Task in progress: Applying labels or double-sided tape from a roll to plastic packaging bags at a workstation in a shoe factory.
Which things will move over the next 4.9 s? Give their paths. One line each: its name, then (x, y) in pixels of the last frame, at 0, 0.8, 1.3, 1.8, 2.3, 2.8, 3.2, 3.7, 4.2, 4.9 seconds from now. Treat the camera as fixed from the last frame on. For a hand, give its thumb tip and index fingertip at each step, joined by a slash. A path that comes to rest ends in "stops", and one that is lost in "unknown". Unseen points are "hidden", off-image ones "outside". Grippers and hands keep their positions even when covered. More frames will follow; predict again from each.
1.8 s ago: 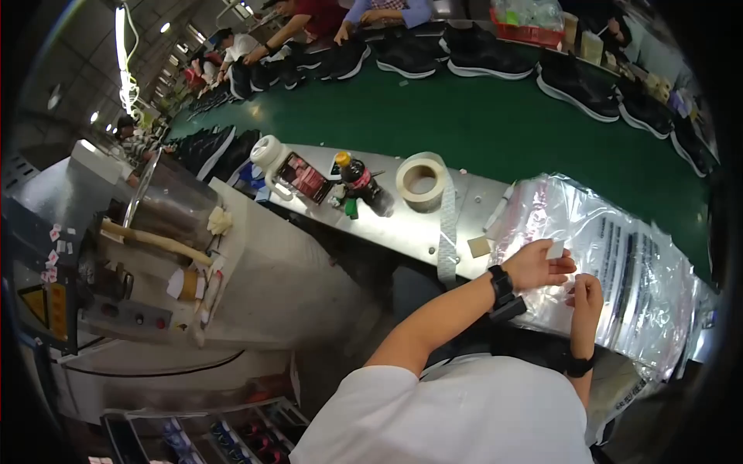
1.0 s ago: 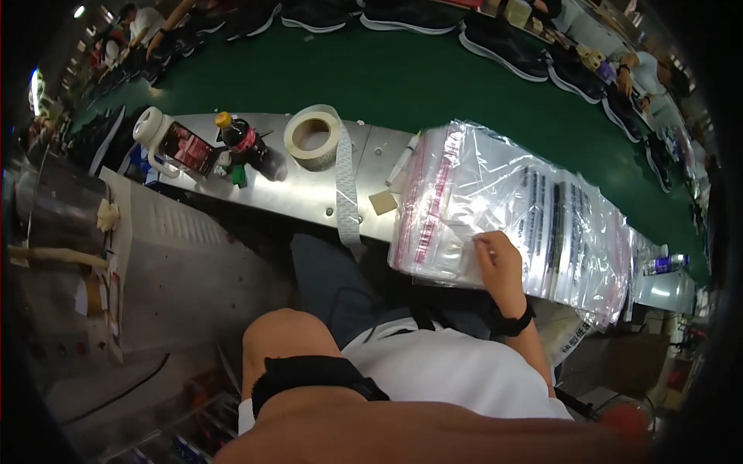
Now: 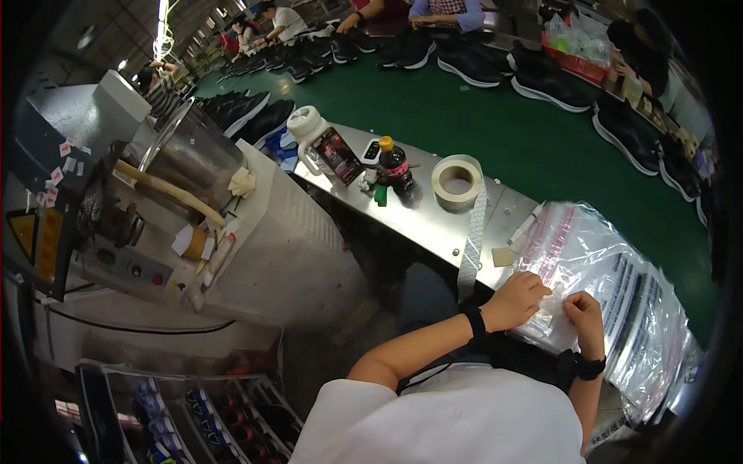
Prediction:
white label strip on a roll: (474, 241) (474, 241) (476, 251) (499, 267) (489, 266) (483, 261) (485, 253) (484, 252) (477, 251) (471, 231)
clear printed plastic bag: (580, 284) (638, 340) (653, 339) stops
small white label: hidden hidden hidden hidden hidden hidden hidden hidden (471, 296) (560, 283)
left hand: (535, 308)/(550, 288) (493, 310)/(501, 294) (467, 295)/(471, 295) (463, 221)/(468, 220) (486, 318)/(490, 319) (488, 310)/(493, 311) (487, 323)/(488, 313) (489, 317)/(491, 316) (472, 297)/(476, 301) (552, 277)/(554, 280)
right hand: (567, 301)/(564, 307) (641, 412)/(641, 413) (593, 324)/(594, 318) (515, 322)/(514, 327) (515, 326)/(518, 334) (505, 325)/(502, 320) (494, 317)/(495, 315) (496, 317)/(502, 317) (498, 326)/(504, 327) (534, 332)/(533, 322)

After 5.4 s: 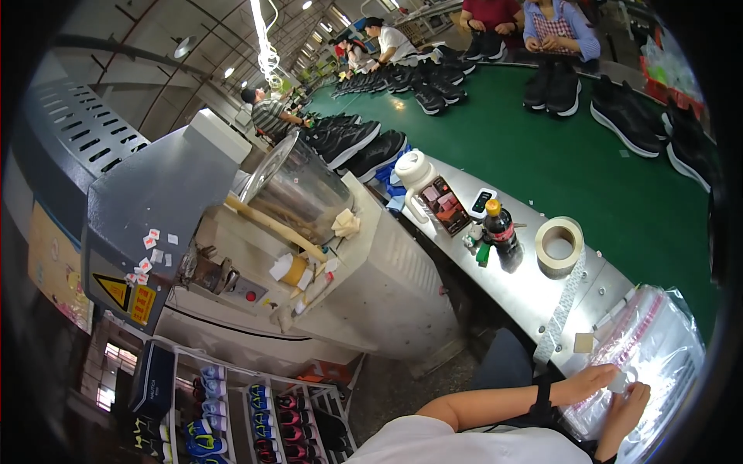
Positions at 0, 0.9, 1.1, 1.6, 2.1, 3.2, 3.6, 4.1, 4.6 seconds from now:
white label strip on a roll: (563, 309) (563, 309) (563, 309) (563, 309) (563, 309) (565, 326) (567, 354) (569, 358) (584, 354)
clear printed plastic bag: (644, 365) (646, 371) (648, 381) (648, 392) (647, 397) hidden hidden hidden hidden
small white label: (618, 382) (621, 385) (631, 380) (653, 368) hidden hidden hidden hidden hidden
left hand: (613, 374)/(616, 378) (602, 387)/(609, 382) (595, 376)/(601, 376) (655, 356)/(658, 373) (655, 365)/(647, 390) (533, 380)/(529, 380) (555, 375)/(556, 383) (553, 396)/(556, 379) (561, 393)/(565, 390)
right hand: (622, 397)/(631, 393) (622, 397)/(632, 395) (625, 386)/(629, 389) (650, 402)/(647, 401) (610, 435)/(638, 408) unknown

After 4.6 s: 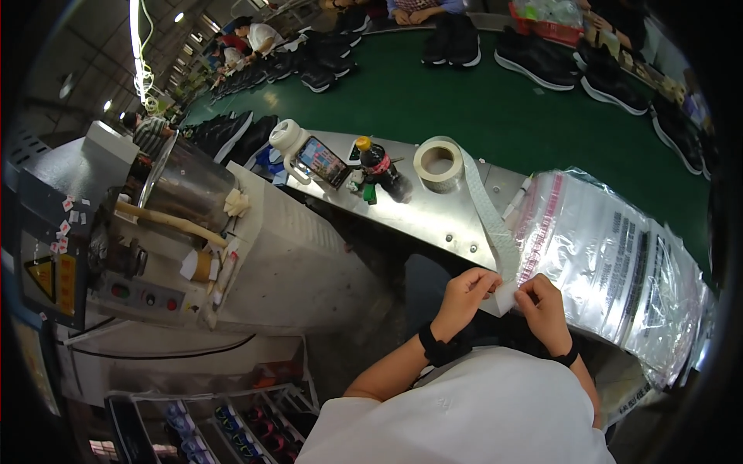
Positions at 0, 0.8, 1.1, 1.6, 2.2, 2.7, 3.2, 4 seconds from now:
white label strip on a roll: (493, 226) (497, 221) (490, 218) (456, 221) (456, 221) (456, 221) (456, 221) (469, 227)
clear printed plastic bag: (590, 253) (590, 253) (590, 253) (582, 249) (587, 254) (584, 247) (592, 256) (670, 304)
small white label: hidden hidden (488, 281) (535, 259) (576, 236) hidden hidden hidden
left hand: (495, 281)/(500, 279) (490, 282)/(496, 282) (503, 278)/(508, 263) (540, 303)/(537, 267) (573, 229)/(585, 243) (574, 229)/(576, 249) (533, 257)/(542, 254) (466, 277)/(467, 276)
right hand: (518, 295)/(521, 295) (510, 300)/(513, 297) (548, 296)/(555, 291) (565, 265)/(571, 264) (594, 270)/(592, 270) (570, 297)/(577, 269) (661, 271)/(654, 269) (610, 295)/(609, 288)

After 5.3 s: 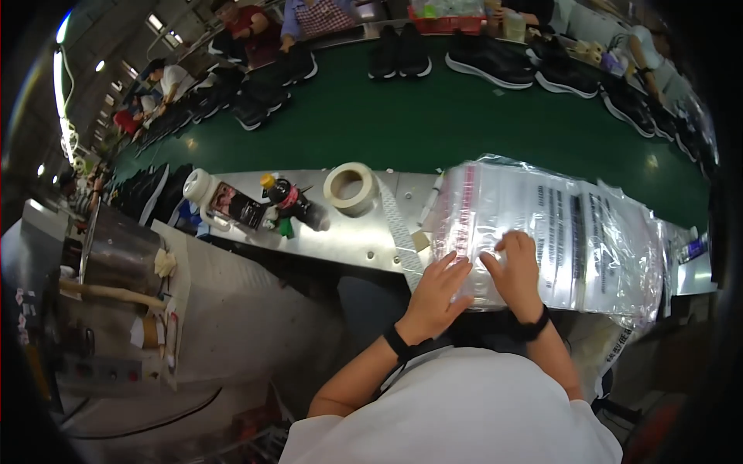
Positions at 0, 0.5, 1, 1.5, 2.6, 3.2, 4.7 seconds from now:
white label strip on a roll: (401, 234) (401, 234) (401, 234) (401, 234) (395, 235) (416, 253) (413, 239)
clear printed plastic bag: (517, 234) (516, 232) (518, 238) (515, 232) (624, 256) stops
left hand: (460, 287)/(461, 267) (480, 299)/(470, 263) (503, 218)/(515, 228) (482, 227)/(492, 239) (399, 282)/(394, 278) (427, 281)/(434, 286) (435, 298)/(436, 289)
right hand: (486, 257)/(504, 248) (498, 249)/(507, 245) (540, 251)/(537, 250) (508, 275)/(504, 258) (599, 271)/(604, 262) (457, 298)/(457, 301) (440, 296)/(441, 294)

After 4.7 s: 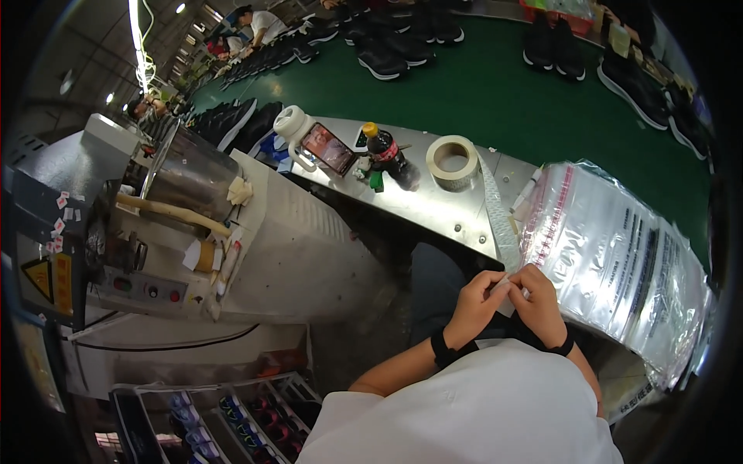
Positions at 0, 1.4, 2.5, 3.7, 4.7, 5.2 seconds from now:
white label strip on a roll: (500, 223) (476, 214) (476, 214) (494, 232) (504, 217) (512, 235)
clear printed plastic bag: (594, 249) (588, 241) (590, 248) (679, 307) stops
left hand: (505, 288)/(507, 279) (541, 311)/(542, 273) (564, 220)/(565, 234) (488, 275)/(494, 275) (514, 273)/(516, 272) (498, 253)/(500, 252)
right hand: (512, 288)/(513, 286) (565, 259)/(575, 259) (571, 293)/(579, 271) (638, 313)/(642, 303) (523, 274)/(526, 276) (545, 302)/(549, 302)

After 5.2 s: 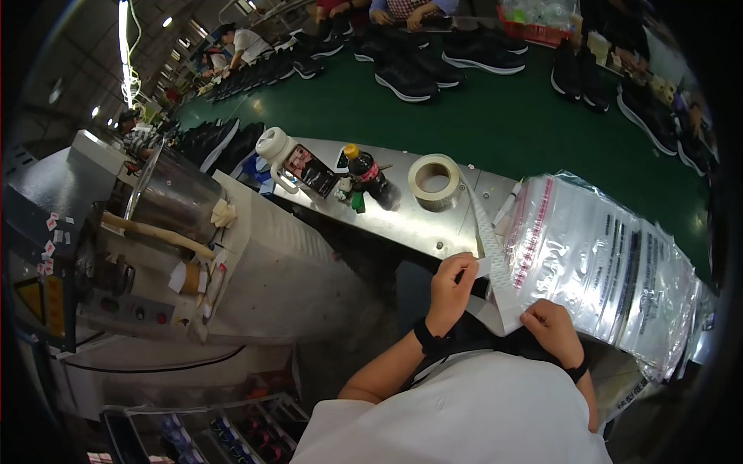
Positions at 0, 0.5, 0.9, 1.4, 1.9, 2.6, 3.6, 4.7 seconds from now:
white label strip on a roll: (493, 249) (451, 226) (451, 226) (451, 226) (451, 226) (451, 226) (485, 264) (478, 256)
clear printed plastic bag: (583, 255) (580, 256) (578, 252) (569, 262) (573, 256) (657, 309) stops
small white label: (481, 267) (519, 264) (544, 261) (568, 258) hidden hidden hidden hidden
left hand: (480, 268)/(482, 266) (520, 311)/(520, 287) (536, 296)/(520, 291) (572, 244)/(575, 253) (545, 254)/(545, 241) (412, 267)/(407, 260) (430, 207)/(440, 208) (456, 290)/(483, 290)
right hand: (530, 311)/(534, 311) (550, 272)/(560, 269) (563, 268)/(568, 266) (601, 272)/(598, 272) (556, 288)/(558, 277) (655, 371)/(654, 372) (518, 334)/(522, 337) (511, 324)/(511, 323)

